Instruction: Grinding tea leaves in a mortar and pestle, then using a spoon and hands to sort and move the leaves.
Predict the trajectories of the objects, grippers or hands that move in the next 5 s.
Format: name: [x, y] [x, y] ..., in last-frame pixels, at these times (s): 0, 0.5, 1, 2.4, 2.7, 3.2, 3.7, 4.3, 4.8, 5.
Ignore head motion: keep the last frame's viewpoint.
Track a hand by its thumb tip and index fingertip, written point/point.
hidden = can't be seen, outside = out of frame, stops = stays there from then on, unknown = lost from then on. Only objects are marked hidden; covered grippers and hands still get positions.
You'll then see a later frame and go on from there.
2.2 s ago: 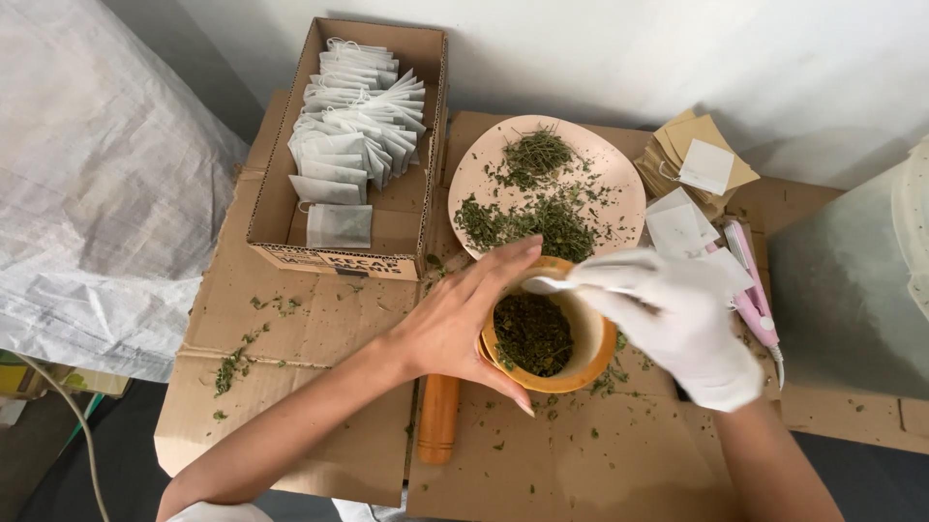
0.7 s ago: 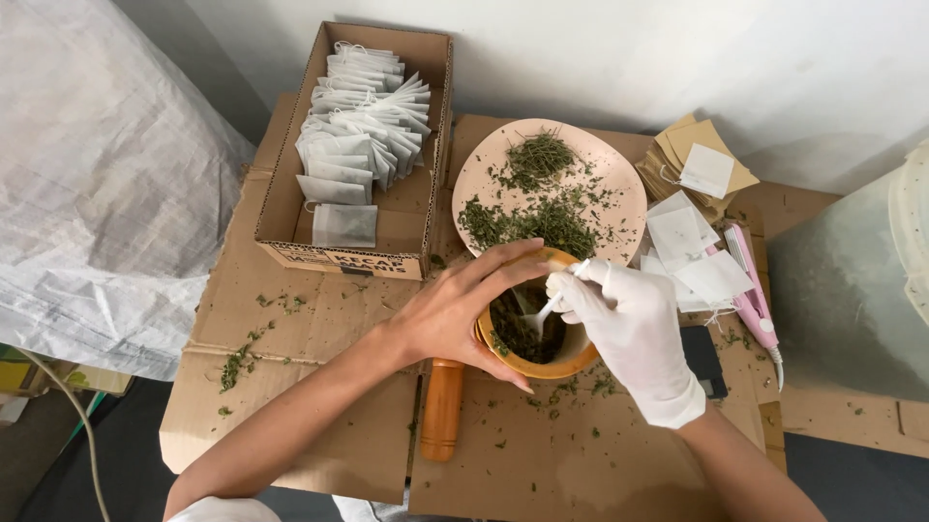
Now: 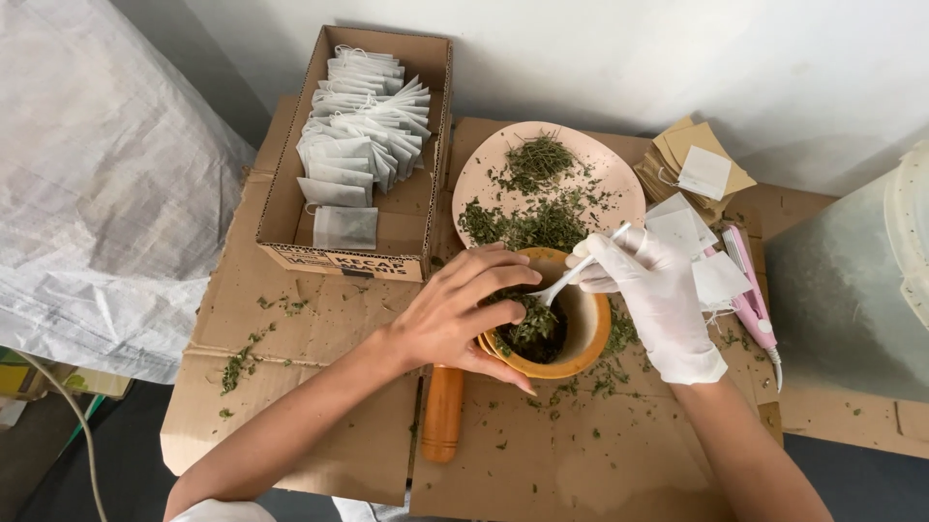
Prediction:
white plastic spoon: [570, 273] [612, 243] [618, 215] [557, 323] [546, 307] [573, 278] [620, 240] [626, 208] [542, 335] [567, 317]
left hand: [531, 395]/[515, 324] [535, 393]/[551, 285] [535, 396]/[553, 280] [529, 391]/[538, 296] [526, 392]/[504, 324] [527, 394]/[519, 319] [531, 392]/[545, 270] [531, 392]/[545, 262] [528, 395]/[542, 250] [523, 398]/[545, 254]
right hand: [587, 241]/[577, 248] [648, 201]/[632, 209] [624, 200]/[625, 204] [556, 324]/[564, 317] [547, 296]/[548, 301] [594, 246]/[585, 254] [655, 207]/[652, 220] [644, 217]/[635, 213] [544, 339]/[536, 333] [574, 329]/[564, 328]

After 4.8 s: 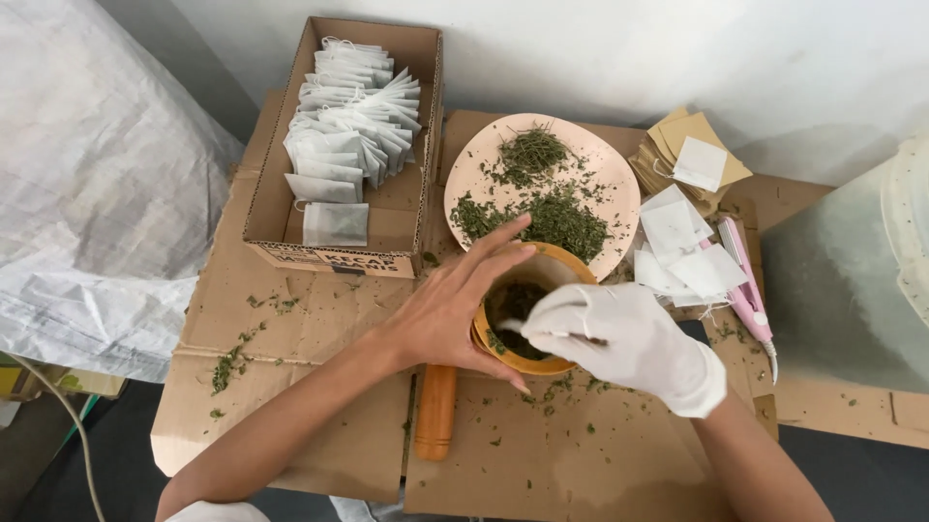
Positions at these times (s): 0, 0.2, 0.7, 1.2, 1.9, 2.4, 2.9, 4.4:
white plastic spoon: [536, 331] [560, 312] [534, 302] [557, 274] [605, 237] [606, 202] [530, 329] [548, 309]
left hand: [522, 391]/[534, 244] [517, 394]/[538, 248] [522, 397]/[542, 260] [524, 396]/[510, 302] [524, 397]/[536, 271] [523, 394]/[534, 265] [522, 392]/[530, 252] [524, 396]/[541, 254]
right hand: [537, 334]/[529, 329] [567, 325]/[558, 323] [535, 280]/[534, 296] [579, 237]/[573, 246] [642, 199]/[633, 208] [633, 206]/[623, 204] [539, 324]/[534, 313] [559, 330]/[551, 317]

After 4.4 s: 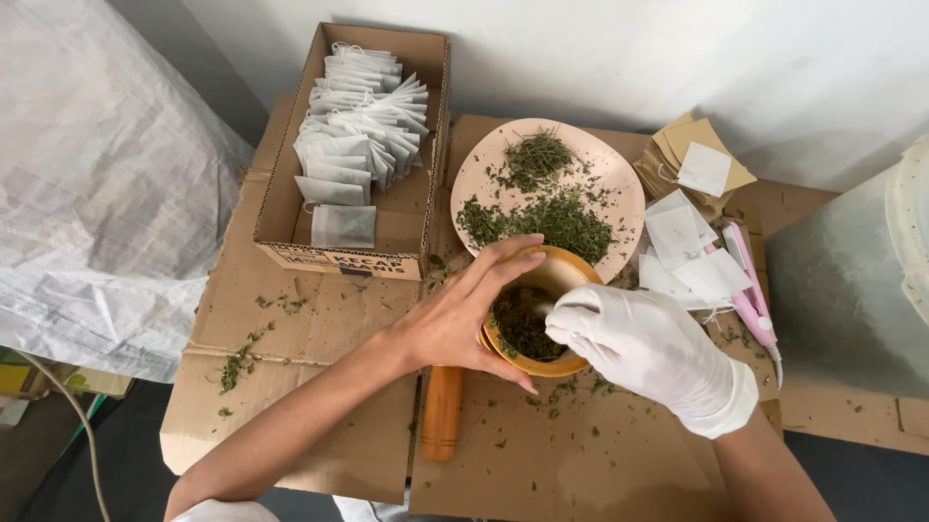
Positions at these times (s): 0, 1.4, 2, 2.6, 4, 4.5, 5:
white plastic spoon: [555, 310] [564, 290] [548, 326] [566, 272] [566, 285] [539, 321] [565, 323]
left hand: [531, 395]/[548, 255] [529, 396]/[548, 257] [533, 392]/[527, 300] [534, 397]/[513, 307] [527, 393]/[537, 263] stops
right hand: [565, 331]/[557, 318] [568, 302]/[562, 290] [546, 311]/[551, 313] [593, 240]/[583, 246] [572, 295]/[567, 287] [550, 331]/[543, 316] [570, 344]/[570, 329]

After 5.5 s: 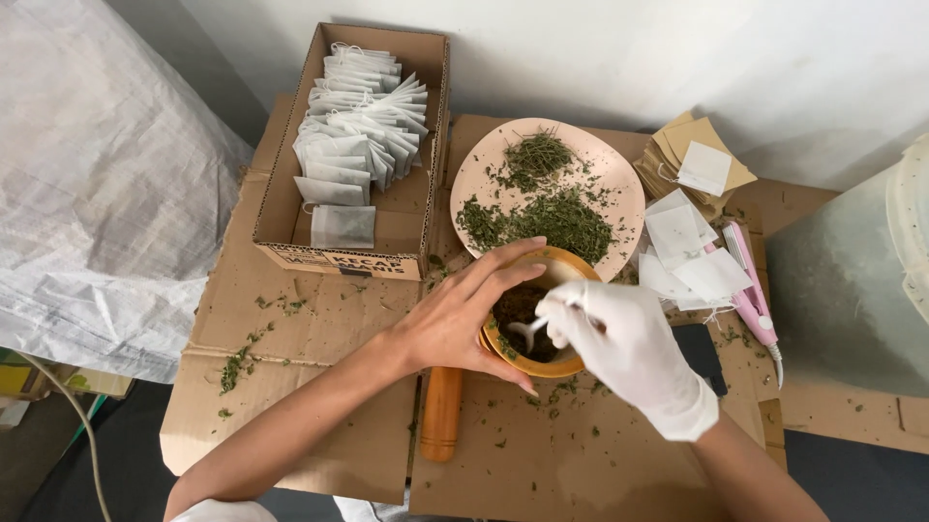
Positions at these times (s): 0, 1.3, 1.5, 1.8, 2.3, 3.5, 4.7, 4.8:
white plastic spoon: [541, 320] [658, 198] [619, 211] [649, 254] [557, 332] [553, 307] [561, 314] [566, 300]
right hand: [545, 313]/[545, 318] [705, 180]/[684, 186] [634, 222]/[625, 212] [701, 236]/[673, 251] [573, 340]/[559, 329] [561, 326]/[559, 311] [570, 343]/[577, 322] [570, 344]/[580, 324]

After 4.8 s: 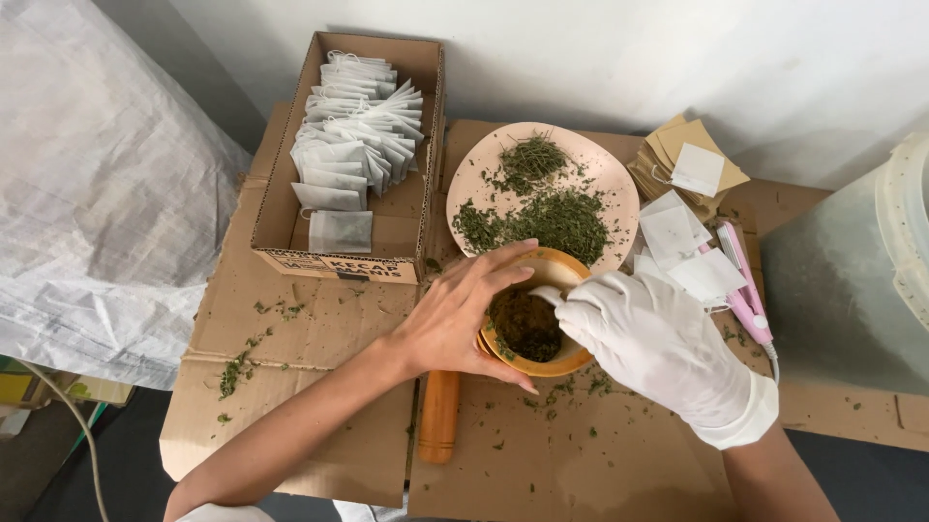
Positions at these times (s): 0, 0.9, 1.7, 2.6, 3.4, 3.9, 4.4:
white plastic spoon: [560, 302] [551, 304] [612, 240] [534, 308] [561, 307] [544, 333] [543, 321]
left hand: [533, 394]/[538, 267] [534, 395]/[519, 290] [538, 394]/[528, 301] [531, 393]/[532, 272] stops
right hand: [565, 345]/[575, 325] [573, 273]/[563, 290] [666, 205]/[636, 223] [543, 327]/[546, 312] [568, 328]/[572, 316] [553, 342]/[562, 335] [548, 338]/[555, 329]

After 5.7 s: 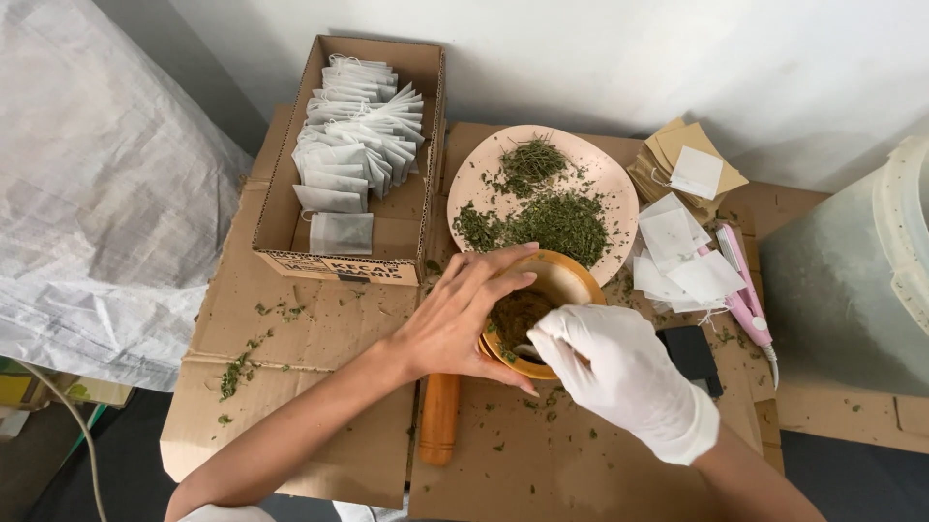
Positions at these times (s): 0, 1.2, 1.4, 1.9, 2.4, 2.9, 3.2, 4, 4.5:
white plastic spoon: [537, 352] [620, 237] [631, 204] [561, 290] [567, 317] [539, 312] [563, 282] [630, 225] [659, 236]
left hand: [533, 395]/[535, 275] [536, 395]/[529, 295] [536, 396]/[530, 296] [530, 395]/[531, 264] [533, 397]/[536, 267] [533, 396]/[538, 271] [539, 398]/[522, 293] [534, 397]/[522, 293] [533, 396]/[525, 285]
right hand: [540, 332]/[553, 349] [673, 200]/[649, 222] [669, 198]/[654, 202] [573, 299]/[563, 293] [573, 330]/[582, 322] [545, 290]/[547, 321] [601, 239]/[577, 280] [685, 195]/[656, 217] [722, 229]/[677, 243]

